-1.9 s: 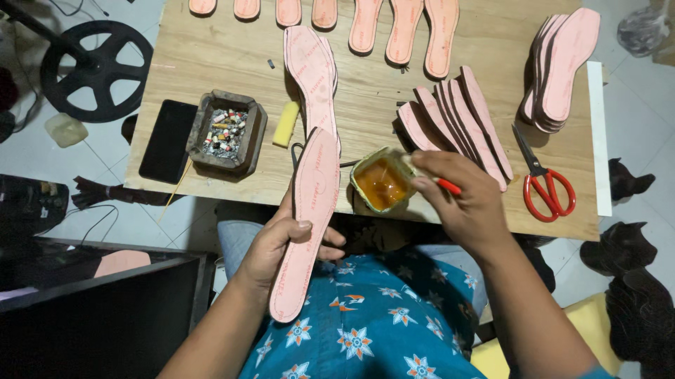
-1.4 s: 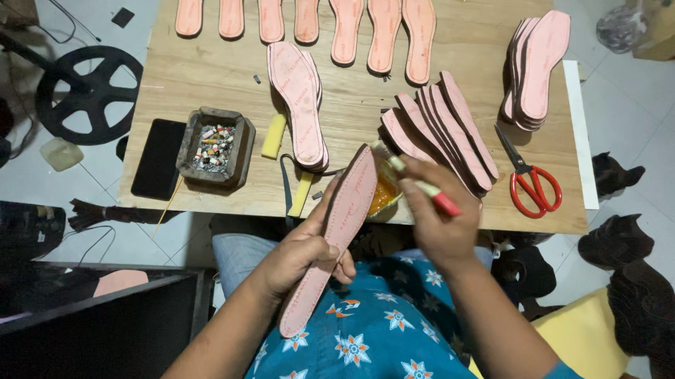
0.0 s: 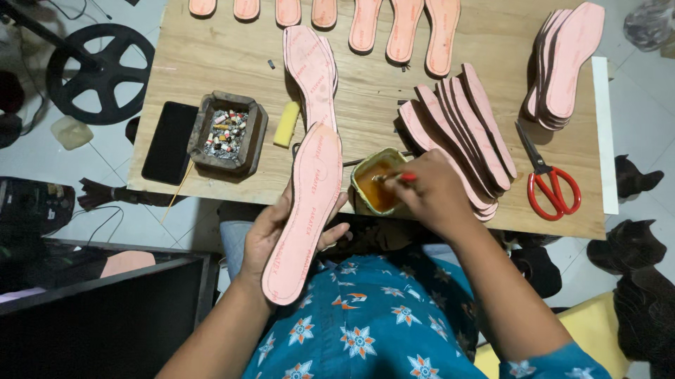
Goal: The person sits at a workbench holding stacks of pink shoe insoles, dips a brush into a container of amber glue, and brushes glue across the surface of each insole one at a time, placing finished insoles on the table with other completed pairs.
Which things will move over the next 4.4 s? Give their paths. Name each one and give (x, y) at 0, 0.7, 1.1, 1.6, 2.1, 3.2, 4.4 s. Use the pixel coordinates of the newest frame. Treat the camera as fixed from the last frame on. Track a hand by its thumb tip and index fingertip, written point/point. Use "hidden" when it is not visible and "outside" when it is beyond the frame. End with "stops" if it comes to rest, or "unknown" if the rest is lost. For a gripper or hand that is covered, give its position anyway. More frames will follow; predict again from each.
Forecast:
red-tipped glue brush: (399, 178) (432, 179) (418, 217) (399, 232) (410, 261) (402, 214) (400, 227)
pink shoe insole: (308, 213) (337, 220) (337, 212) (346, 190) (334, 164) (355, 154) (348, 153)
left hand: (283, 199)/(314, 169) (318, 240)/(348, 175) (324, 227)/(352, 160) (330, 210)/(355, 143) (324, 178)/(324, 117) (344, 162)/(343, 115) (338, 170)/(335, 115)
right hand: (388, 185)/(393, 178) (427, 180)/(427, 172) (403, 226)/(402, 214) (391, 245)/(388, 231) (391, 273)/(389, 263) (393, 227)/(394, 207) (379, 231)/(391, 221)

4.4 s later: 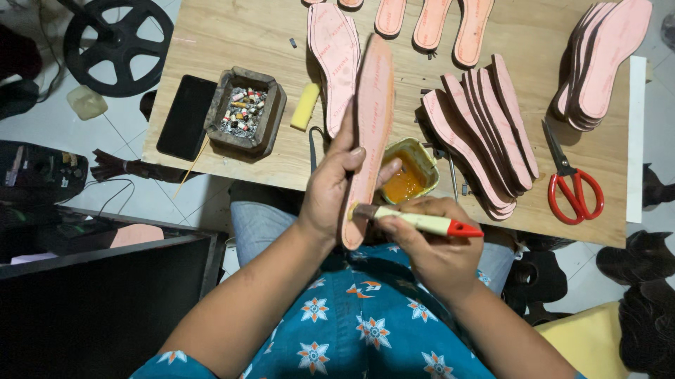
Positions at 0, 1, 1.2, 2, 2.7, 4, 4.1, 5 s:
red-tipped glue brush: (417, 220) (462, 156) (422, 169) (437, 180) (410, 223) (502, 147) (494, 154) (428, 211)
pink shoe insole: (368, 140) (353, 178) (339, 178) (372, 201) (359, 196) (360, 197) (356, 199) (349, 125)
left hand: (357, 157)/(357, 99) (329, 168)/(357, 137) (314, 184)/(336, 133) (352, 214)/(380, 154) (332, 212)/(366, 150) (320, 211)/(369, 158) (319, 213)/(366, 160) (328, 151)/(335, 90)
right hand: (395, 222)/(408, 213) (443, 156)/(444, 146) (410, 171)/(421, 160) (419, 186)/(427, 163) (397, 221)/(399, 206) (479, 146)/(478, 137) (476, 150)/(473, 140) (412, 223)/(402, 220)

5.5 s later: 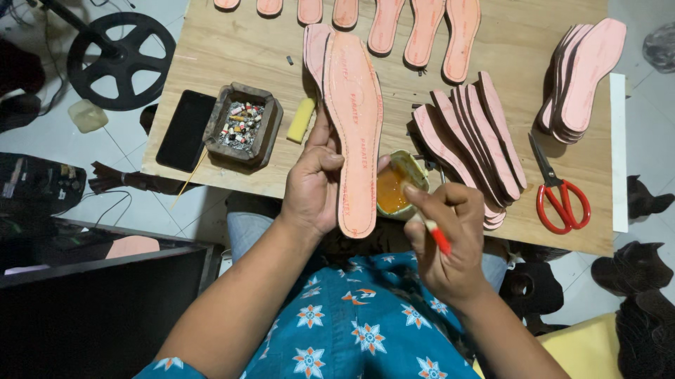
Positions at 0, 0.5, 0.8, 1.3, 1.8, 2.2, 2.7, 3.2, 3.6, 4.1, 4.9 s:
red-tipped glue brush: (430, 224) (390, 247) (458, 260) (432, 215) (508, 141) (546, 75) (540, 70) (516, 157) (521, 168) (501, 179) (483, 197)
pink shoe insole: (356, 133) (361, 137) (347, 135) (360, 127) (459, 68) (506, 45) (498, 32) stops
fanned stack of pink insoles: (472, 144) (472, 144) (472, 144) (472, 144) (472, 144) (472, 144) (472, 144) (472, 144) (477, 152) (468, 148) (449, 164)
left hand: (336, 161)/(338, 93) (339, 163)/(346, 100) (326, 155)/(332, 95) (344, 164)/(346, 98) (348, 188)/(360, 157) (308, 202)/(310, 190) (310, 199)/(309, 180) (307, 197)/(307, 177) stops
right hand: (410, 225)/(412, 195) (389, 265)/(377, 247) (432, 253)/(421, 248) (407, 211)/(396, 187) (484, 137)/(481, 123) (519, 78)/(518, 70) (516, 77)/(516, 64) (513, 172)/(512, 148) (512, 186)/(520, 159) (472, 194)/(507, 165) (457, 223)/(485, 186)

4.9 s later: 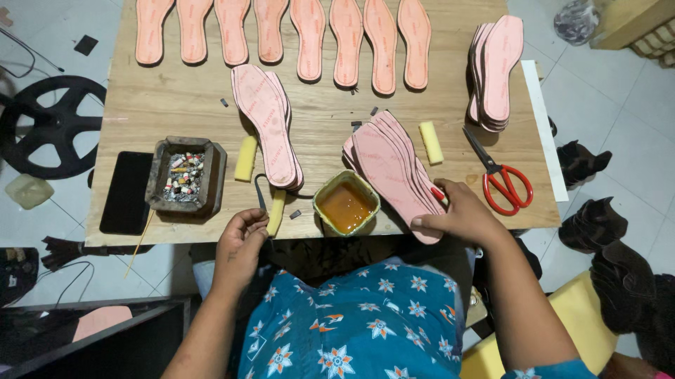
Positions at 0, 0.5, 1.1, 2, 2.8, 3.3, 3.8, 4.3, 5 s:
red-tipped glue brush: (438, 195) (463, 199) (492, 198) (518, 108) (380, 244) (359, 244) (375, 240) (386, 243) (359, 210)
fanned stack of pink insoles: (394, 173) (426, 165) (446, 169) (437, 180) stops
small stack of pink insoles: (493, 73) (493, 73) (493, 73) (494, 73) (266, 208) (219, 214) (204, 241) (206, 243) (235, 248)
pink shoe insole: (500, 66) (500, 66) (500, 66) (500, 66) (253, 216) (196, 225) (178, 251) (188, 253) (257, 249)
left hand: (265, 227)/(265, 209) (266, 228)/(265, 210) (266, 229)/(264, 211) (249, 244)/(243, 224) (281, 232)/(293, 195) (175, 223)/(217, 174) (159, 252)/(201, 189) (182, 265)/(224, 206) (242, 272)/(273, 233)
right hand: (419, 224)/(438, 183) (437, 215)/(480, 193) (469, 198)/(475, 198) (493, 100)/(493, 112) (357, 259)/(353, 227) (338, 254)/(324, 215) (339, 246)/(339, 231) (353, 248)/(364, 259) (356, 218)/(355, 205)

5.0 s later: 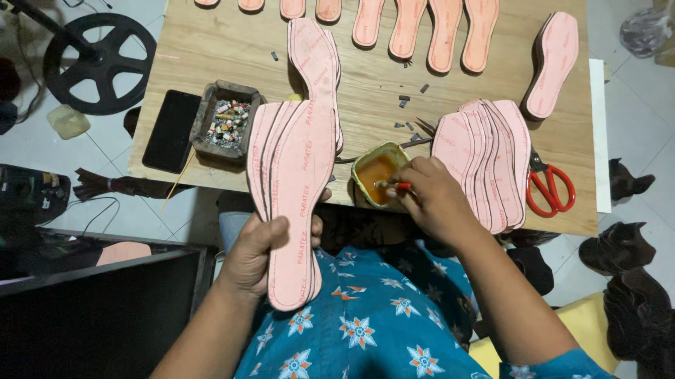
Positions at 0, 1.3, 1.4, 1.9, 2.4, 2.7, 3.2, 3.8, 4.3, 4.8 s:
red-tipped glue brush: (395, 185) (461, 150) (448, 147) (428, 173) (425, 160) (453, 180) (451, 140) (381, 215) (422, 169) (447, 177)
small stack of pink insoles: (283, 195) (324, 179) (323, 182) (301, 180) (290, 176) (308, 174) (332, 176) (323, 155) (283, 139) (288, 145)
pink shoe insole: (298, 202) (343, 191) (342, 193) (321, 192) (315, 181) (334, 187) (355, 197) (347, 167) (314, 148) (322, 157)
left hand: (280, 222)/(311, 192) (329, 222)/(336, 186) (328, 223)/(337, 192) (309, 203)/(322, 188) (286, 194)/(316, 182) (313, 213)/(330, 185) (331, 227)/(348, 193) (315, 170)/(345, 166) (292, 166)/(319, 152) (304, 182)/(313, 142)
right hand: (391, 192)/(393, 179) (438, 142)/(438, 128) (433, 145)/(436, 133) (405, 178)/(399, 166) (407, 168)/(412, 144) (431, 183)/(424, 181) (427, 141)/(428, 126) (359, 225)/(356, 209) (405, 179)/(408, 161) (426, 178)/(430, 163)

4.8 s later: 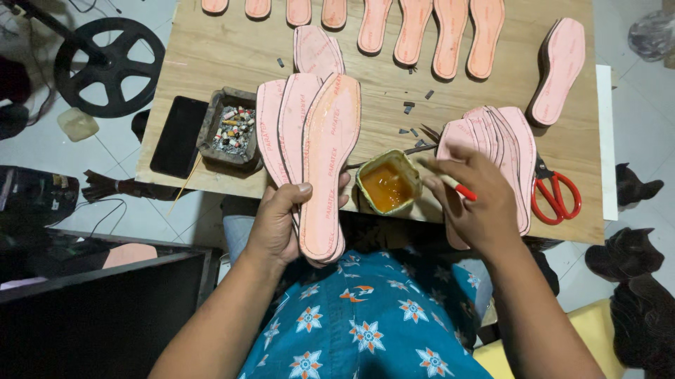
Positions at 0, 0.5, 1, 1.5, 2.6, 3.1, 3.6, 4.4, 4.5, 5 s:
red-tipped glue brush: (451, 184) (424, 201) (414, 234) (451, 153) (452, 151) (388, 267) (496, 126) (413, 194) (421, 195) (509, 130)
small stack of pink insoles: (293, 153) (325, 136) (320, 131) (334, 160) (345, 165) (309, 131) (329, 159) (295, 139) (297, 139) (307, 159)
pink shoe insole: (327, 164) (360, 150) (356, 144) (365, 179) (371, 189) (347, 145) (359, 181) (340, 131) (341, 127) (464, 64)
left hand: (309, 189)/(318, 149) (341, 173)/(351, 139) (341, 171)/(351, 140) (341, 200)/(358, 162) (345, 207)/(361, 176) (324, 168)/(337, 132) (329, 201)/(351, 171) (337, 174)/(341, 152) (342, 176)/(344, 156) (314, 174)/(323, 156)
right hand: (430, 185)/(434, 169) (399, 212)/(398, 200) (387, 240)/(389, 223) (422, 160)/(427, 147) (419, 159)/(424, 145) (372, 266)/(372, 251) (460, 125)/(464, 114) (401, 212)/(387, 202) (402, 213)/(392, 204) (492, 120)/(487, 122)

